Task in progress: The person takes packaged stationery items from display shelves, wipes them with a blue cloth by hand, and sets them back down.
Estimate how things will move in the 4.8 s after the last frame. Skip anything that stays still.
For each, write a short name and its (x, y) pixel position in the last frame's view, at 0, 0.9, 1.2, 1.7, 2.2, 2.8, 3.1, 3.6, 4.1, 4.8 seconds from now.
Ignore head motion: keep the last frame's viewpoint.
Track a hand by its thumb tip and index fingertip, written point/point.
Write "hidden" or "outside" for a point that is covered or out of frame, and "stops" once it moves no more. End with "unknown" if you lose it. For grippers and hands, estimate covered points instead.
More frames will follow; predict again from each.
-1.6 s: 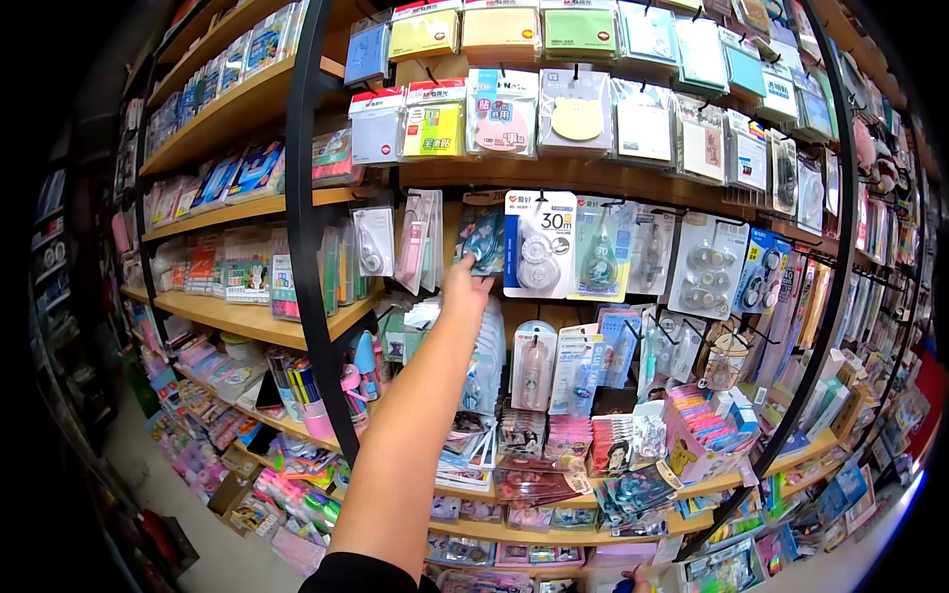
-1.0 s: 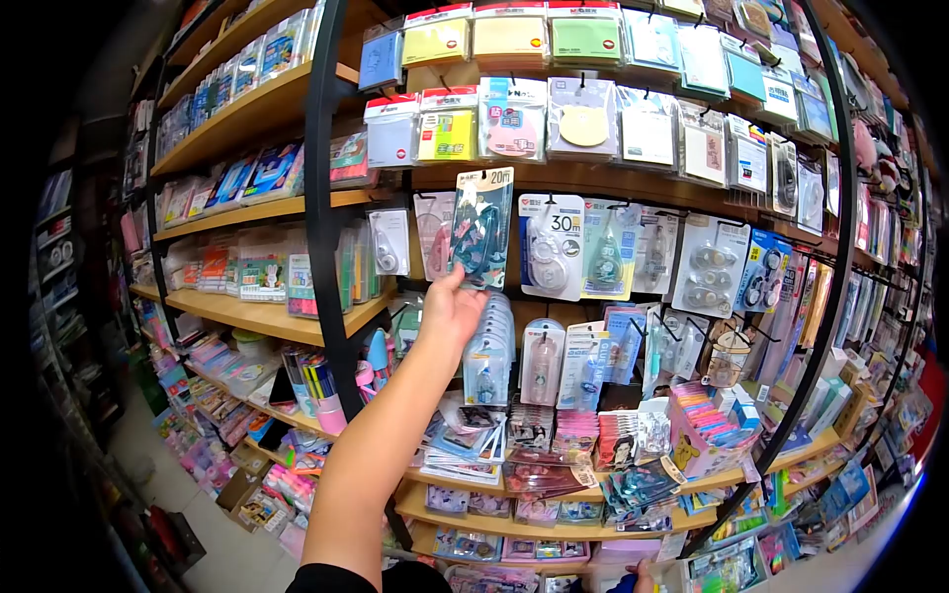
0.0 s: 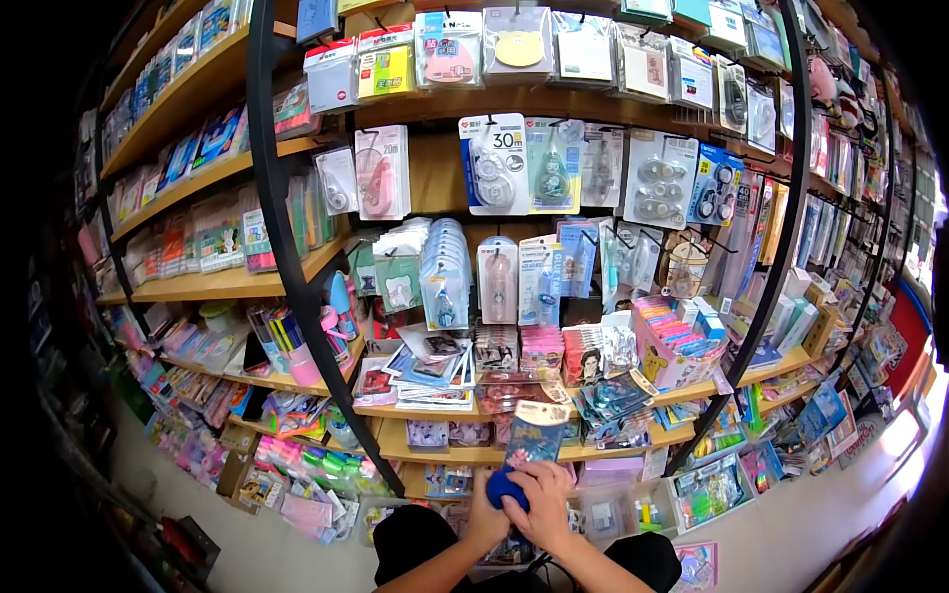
teal floral correction tape pack: (535, 437) (516, 503) (512, 501) (522, 508) (520, 486) (502, 485) (510, 501) (514, 507) (524, 511) (489, 498)
blue cloth: (506, 488) (536, 520) (513, 520) (535, 519) (522, 551) (510, 516) (520, 500) (537, 518) (559, 513) (523, 548)
left hand: (522, 495)/(504, 481) (512, 535)/(503, 508) (512, 528)/(497, 497) (519, 532)/(513, 502) (519, 515)/(506, 489) (509, 516)/(492, 492) (512, 528)/(498, 503) (517, 534)/(508, 507) (524, 539)/(515, 509) (475, 500)/(497, 489)
right hand: (506, 502)/(514, 477) (545, 487)/(550, 480) (510, 503)/(520, 493) (538, 497)/(543, 493) (535, 511)/(525, 516) (512, 487)/(517, 470) (514, 482)/(517, 472) (537, 489)/(529, 474) (554, 481)/(557, 472) (523, 539)/(524, 531)

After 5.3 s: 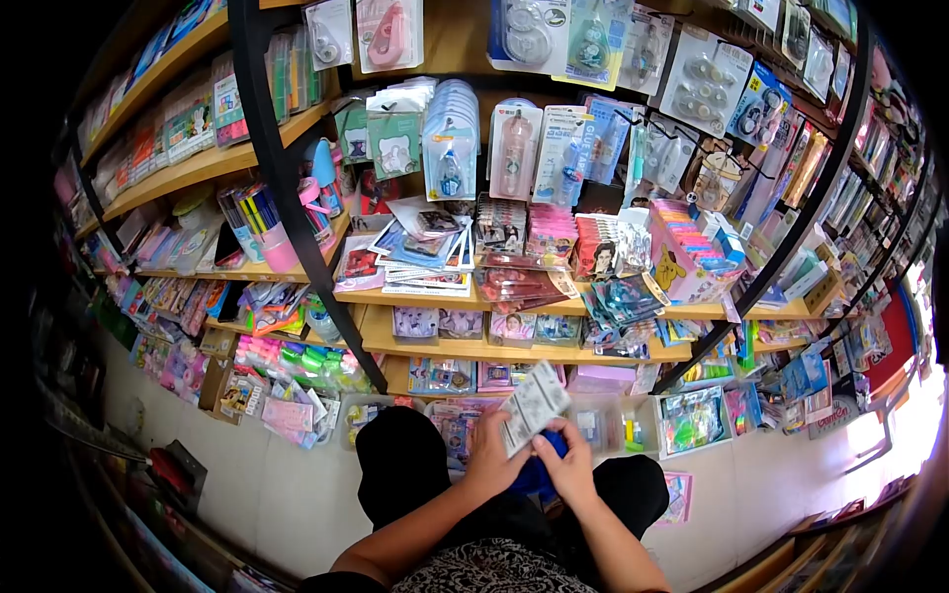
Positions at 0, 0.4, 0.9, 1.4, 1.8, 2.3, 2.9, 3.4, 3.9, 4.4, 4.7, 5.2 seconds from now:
teal floral correction tape pack: (532, 406) (551, 426) (536, 438) (520, 419) (517, 430) (467, 335) outside outside outside stops
blue cloth: (543, 460) (573, 467) (578, 457) (558, 429) (552, 453) (588, 461) (584, 443) (584, 445) (571, 461) stops
dark red correction tape pack: (526, 282) (526, 282) (526, 282) (526, 282) (526, 282) (526, 282) (526, 282) (526, 282) (526, 282) (526, 282) (537, 276) (535, 225)
left hand: (528, 446)/(504, 415) (502, 415)/(518, 411) (503, 423)/(550, 429) (480, 417)/(523, 421) (480, 416)/(521, 417) (461, 350)/(463, 315) outside (481, 15)/outside (551, 222)/(557, 191) (517, 271)/(514, 252) (518, 262)/(522, 249) (514, 242)/(509, 220)
right hand: (535, 441)/(541, 428) (573, 426)/(566, 417) (576, 414)/(592, 407) (507, 464)/(500, 438) (539, 491)/(517, 478) (599, 451)/(592, 436) (589, 454)/(581, 440) (586, 451)/(577, 436) (575, 445)/(574, 436) stops

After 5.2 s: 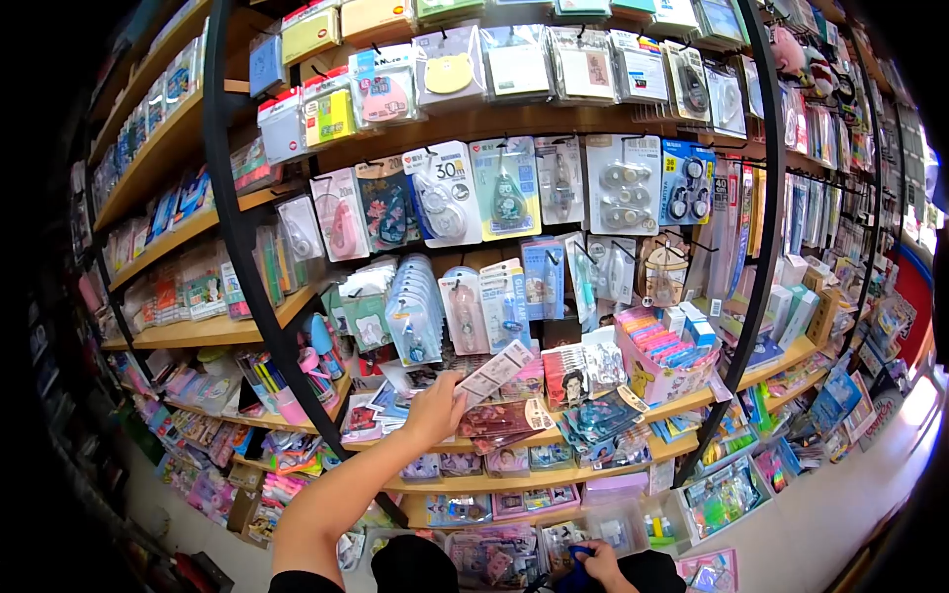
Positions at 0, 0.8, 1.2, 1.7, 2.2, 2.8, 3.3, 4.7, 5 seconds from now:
dark red correction tape pack: (491, 375) (328, 188) (352, 175) (353, 186) (371, 193) (382, 207) (382, 207) hidden hidden
teal floral correction tape pack: (603, 417) (603, 417) (603, 417) (603, 417) (603, 417) (603, 417) (611, 412) (387, 202) (381, 207)
left hand: (464, 396)/(457, 379) (303, 221)/(296, 203) (327, 218)/(334, 198) (338, 225)/(349, 202) (368, 236)/(372, 205) (585, 448)/(576, 414) (605, 434)/(591, 399) (429, 245)/(389, 214) (500, 442)/(505, 403)

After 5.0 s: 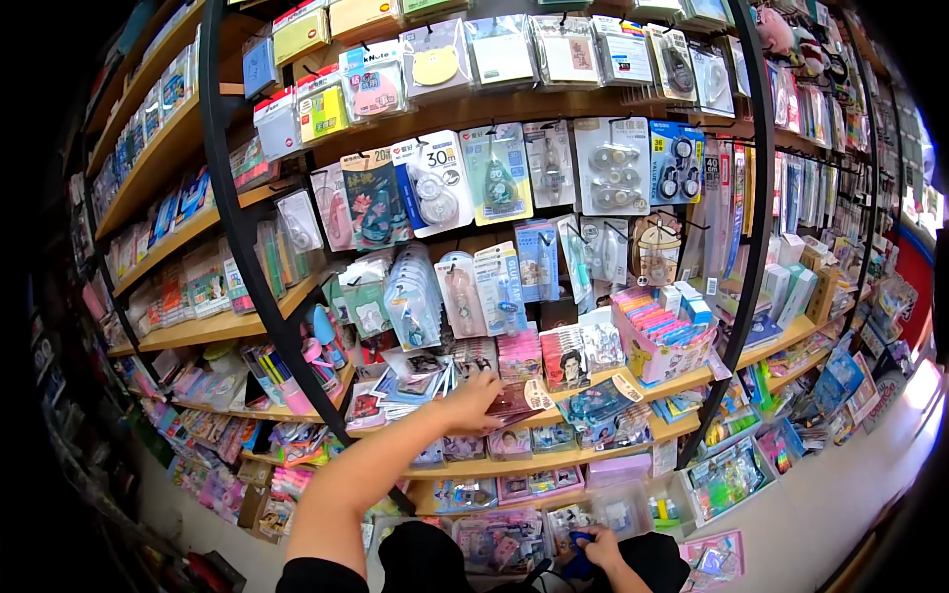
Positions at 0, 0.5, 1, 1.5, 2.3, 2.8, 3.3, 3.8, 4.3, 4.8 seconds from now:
dark red correction tape pack: (512, 402) (512, 398) (377, 226) (354, 187) (384, 198) (384, 198) (384, 198) (384, 198) hidden hidden
teal floral correction tape pack: (602, 400) (602, 400) (602, 400) (602, 400) (602, 400) (609, 399) (452, 243) (350, 186) (371, 194) (371, 194)
left hand: (499, 422)/(503, 384) (490, 426)/(486, 386) (402, 272)/(357, 232) (382, 219)/(334, 191) (564, 392)/(553, 357) (604, 427)/(587, 397) (477, 294)/(438, 253) (387, 214)/(349, 184) (444, 253)/(411, 224) (510, 435)/(496, 406)

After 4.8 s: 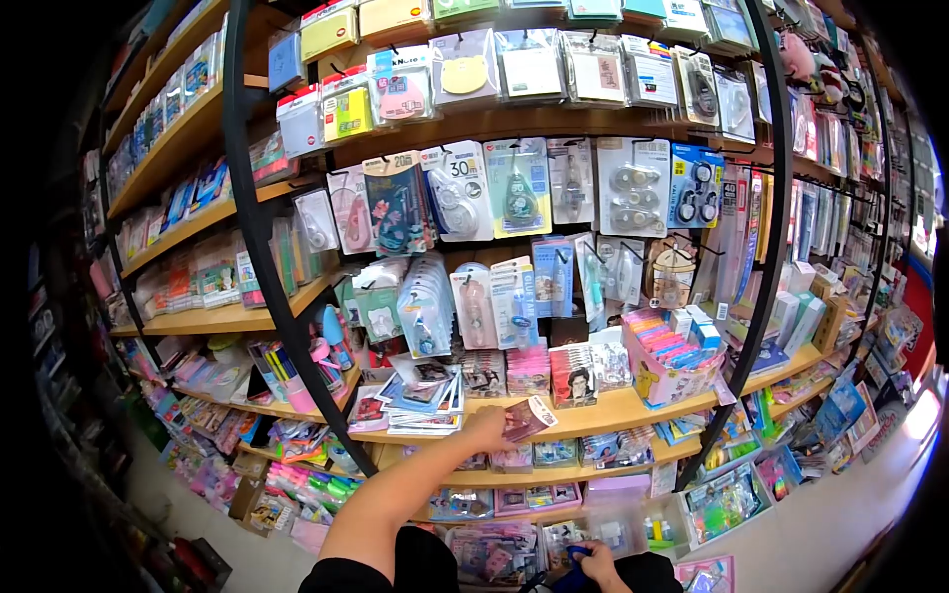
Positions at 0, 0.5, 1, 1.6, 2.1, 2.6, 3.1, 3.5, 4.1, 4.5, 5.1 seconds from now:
blue cloth: (575, 568) (573, 561) (574, 558) (574, 558) (573, 558) (575, 553) (573, 552) (575, 552) (576, 553) (577, 558) (508, 516)
dark red correction tape pack: (519, 421) (457, 294) (380, 190) (393, 197) (393, 205) stops
white and blue 30m correction tape pack: (457, 191) (457, 191) (457, 191) (457, 191) (457, 191) (459, 191) (462, 190) (455, 193) (458, 178) (494, 400) (518, 496)
left hand: (513, 449)/(502, 419) (473, 349)/(439, 300) (407, 219)/(367, 187) (417, 226)/(380, 190) (466, 240)/(431, 217) (480, 218)/(444, 227) (457, 204)/(453, 200) (440, 209)/(441, 200) (439, 206)/(441, 189) (485, 441)/(473, 399) (511, 543)/(503, 519)
right hand: (571, 556)/(571, 551) (573, 561)/(566, 549) (575, 559)/(570, 549) (576, 561)/(569, 550) (576, 559)/(570, 548) (573, 556)/(569, 546) (571, 557)/(567, 548) (576, 557)/(569, 548) (581, 561)/(571, 549) (593, 534)/(591, 526) (511, 499)/(525, 490)

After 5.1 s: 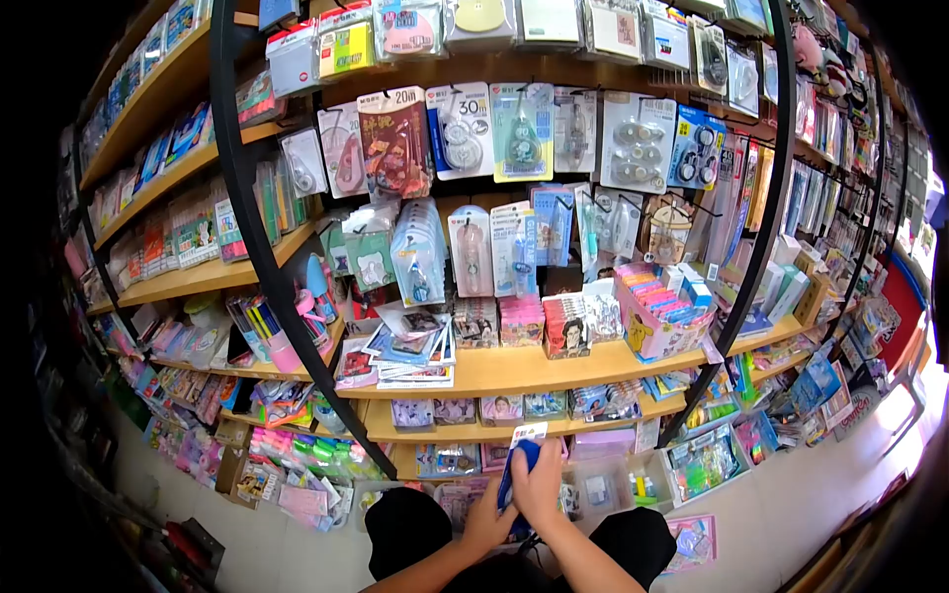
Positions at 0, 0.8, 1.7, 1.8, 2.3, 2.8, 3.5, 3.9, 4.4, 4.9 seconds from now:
blue cloth: (516, 471) (518, 462) (523, 494) (507, 499) (530, 512) (501, 538) (511, 537) (518, 523) (498, 456) (518, 463)
white and blue 30m correction tape pack: (525, 449) (515, 443) (498, 456) (498, 455) (479, 454) (511, 487) (520, 477) (521, 443) (508, 379) (505, 376)
left hand: (519, 499)/(508, 474) (513, 492)/(506, 466) (496, 486)/(503, 472) (494, 487)/(500, 474) (465, 473)/(476, 459) (511, 508)/(499, 488) (507, 492)/(505, 480) (474, 469)/(481, 459) (458, 492)/(465, 491) (456, 317)/(457, 308)
right hand: (519, 453)/(532, 444) (512, 460)/(514, 442) (526, 455)/(520, 438) (503, 458)/(500, 441) (550, 478)/(544, 470) (544, 471)/(511, 473) (528, 502)/(517, 496) (516, 473)/(513, 471) (487, 398)/(485, 412) (513, 393)/(508, 407)

